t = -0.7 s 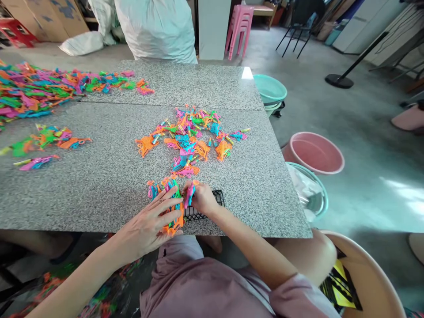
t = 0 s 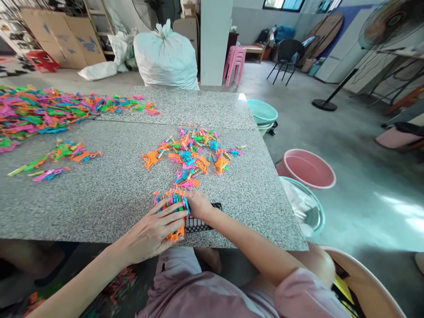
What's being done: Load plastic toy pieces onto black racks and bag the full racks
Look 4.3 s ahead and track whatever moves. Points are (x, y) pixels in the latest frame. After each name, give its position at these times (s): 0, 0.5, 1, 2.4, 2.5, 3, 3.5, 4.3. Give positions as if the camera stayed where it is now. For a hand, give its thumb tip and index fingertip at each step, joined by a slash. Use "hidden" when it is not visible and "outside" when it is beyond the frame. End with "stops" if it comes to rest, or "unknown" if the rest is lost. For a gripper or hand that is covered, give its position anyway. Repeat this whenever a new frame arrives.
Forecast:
pink and blue toy pieces: hidden hidden hidden (197, 214) (202, 219) (188, 220) (186, 222) hidden
pink and orange toy pieces: (190, 184) (190, 184) (190, 184) (190, 184) (190, 184) (190, 184) (198, 186) (191, 199)
left hand: (177, 233)/(188, 224) (179, 235)/(190, 222) (174, 231)/(191, 223) (184, 232)/(190, 220) (185, 231)/(191, 219) (192, 237)/(196, 212) (186, 232)/(190, 221) (185, 231)/(193, 219)
right hand: (182, 207)/(179, 201) (186, 207)/(178, 203) (187, 207)/(180, 207) (189, 228)/(195, 227) (191, 228)/(194, 226) (192, 229)/(191, 222) (195, 174)/(193, 179) (189, 204)/(185, 203)

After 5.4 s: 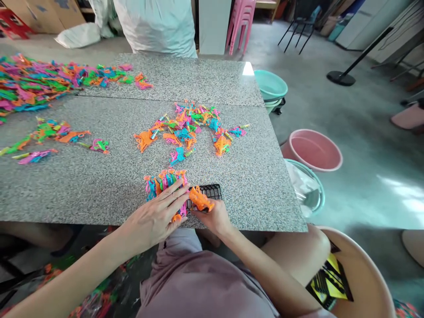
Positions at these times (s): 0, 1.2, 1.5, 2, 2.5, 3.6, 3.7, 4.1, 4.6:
orange toy pieces: (200, 199) (188, 201) hidden hidden hidden hidden hidden hidden hidden
orange and green toy pieces: (222, 143) (221, 146) (223, 154) (225, 168) (189, 183) (189, 185) (189, 185) hidden hidden
orange toy pieces: hidden hidden hidden (224, 157) (224, 157) (205, 202) (204, 204) (191, 207) (192, 202)
left hand: (183, 215)/(194, 194) (181, 212)/(193, 197) (181, 212)/(192, 200) (180, 213)/(193, 200) (181, 211)/(196, 200) (185, 213)/(196, 199) (186, 213)/(196, 198) (192, 223)/(198, 200) (184, 214)/(197, 201)
right hand: (193, 213)/(194, 211) (220, 135)/(218, 139) (232, 149)/(226, 148) (215, 176)/(211, 174) (190, 188)/(185, 183) (196, 211)/(196, 208) (196, 210)/(198, 206) (194, 209)/(191, 207) (243, 128)/(237, 125)

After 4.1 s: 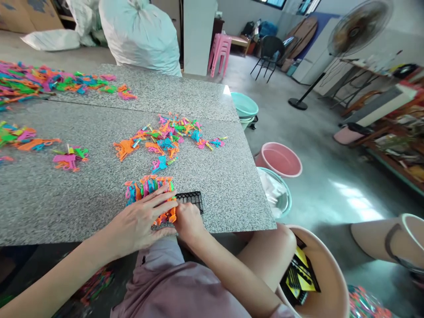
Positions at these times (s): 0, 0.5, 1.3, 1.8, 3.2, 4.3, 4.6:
pink and blue toy pieces: (217, 141) (215, 141) (185, 194) (177, 193) hidden hidden hidden
blue toy pieces: (195, 136) (195, 136) (195, 136) (195, 136) (195, 136) (188, 190) (184, 195)
left hand: (174, 228)/(180, 205) (165, 219)/(179, 206) (171, 217)/(179, 205) (175, 215)/(181, 206) (174, 219)/(184, 206) (169, 217)/(184, 204) (173, 215)/(184, 203)
right hand: (176, 216)/(173, 215) (222, 140)/(217, 138) (180, 197)/(175, 194) (192, 167)/(188, 160) (190, 195)/(188, 194) (182, 200)/(180, 195) (184, 200)/(179, 196)

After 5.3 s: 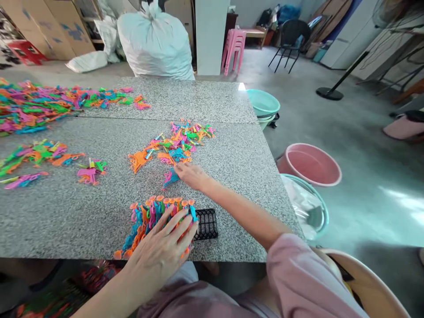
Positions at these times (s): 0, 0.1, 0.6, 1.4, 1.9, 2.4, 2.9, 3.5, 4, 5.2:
blue and pink toy pieces: (172, 178) (173, 177) (208, 224) (195, 228) hidden hidden hidden hidden hidden hidden
orange toy pieces: (188, 164) (188, 164) (188, 164) (188, 164) (208, 193) (212, 206) (229, 175) (231, 208) (196, 206) (199, 209)
blue toy pieces: (177, 154) (177, 154) (177, 154) (177, 154) (177, 154) (177, 154) (177, 154) (177, 154) (177, 154) (227, 177)
left hand: (193, 241)/(199, 226) (194, 241)/(198, 226) (187, 241)/(198, 227) (192, 240)/(199, 227) (192, 243)/(200, 229) (193, 241)/(200, 228) (192, 241)/(199, 229) (192, 241)/(199, 230) (195, 245)/(206, 231) (195, 244)/(203, 231)
right hand: (186, 173)/(177, 171) (183, 173)/(177, 172) (202, 239)/(206, 214) (199, 198)/(195, 187) (217, 190)/(219, 190) (200, 200)/(195, 197) (238, 168)/(241, 166) (218, 205)/(216, 205) (195, 211)/(195, 214) (222, 191)/(219, 193)

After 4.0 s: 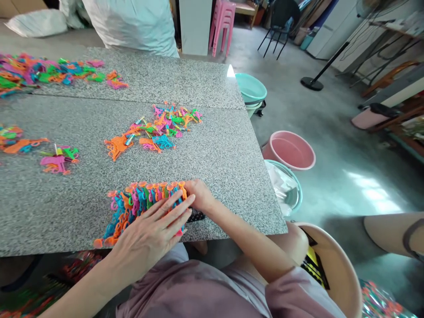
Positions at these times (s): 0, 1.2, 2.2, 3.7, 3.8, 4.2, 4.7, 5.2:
blue toy pieces: (163, 141) (213, 162) (186, 208) hidden hidden hidden hidden hidden
orange and pink toy pieces: (148, 144) (148, 144) (148, 144) (191, 195) (189, 192) hidden hidden hidden
orange toy pieces: (117, 146) (117, 146) (117, 146) (117, 146) (117, 146) (117, 146) (160, 160) (188, 169)
right hand: (182, 197)/(182, 200) (208, 176)/(205, 178) (165, 157)/(163, 149) (186, 197)/(184, 194) (184, 197)/(183, 195) (151, 160)/(139, 147) (158, 171)/(155, 156) (203, 164)/(198, 159)

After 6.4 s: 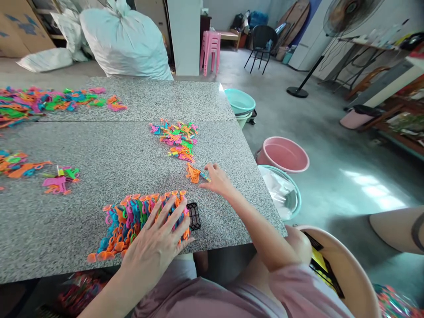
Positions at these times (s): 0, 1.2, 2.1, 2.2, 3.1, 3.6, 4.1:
orange toy pieces: (194, 174) (181, 204) hidden hidden hidden hidden hidden
pink and orange toy pieces: (186, 155) (184, 156) (190, 185) (190, 185) (214, 206) (199, 227) (180, 220)
left hand: (190, 236)/(189, 219) (185, 231)/(188, 219) (183, 234)/(187, 219) (183, 234)/(187, 219) (180, 232)/(187, 216) (181, 231)/(188, 212) (178, 228)/(193, 214)
right hand: (200, 190)/(202, 176) (193, 162)/(190, 159) (198, 191)/(199, 188) (196, 193)/(197, 187) (196, 219)/(197, 222) (192, 231)/(191, 232) (190, 208)/(187, 200)

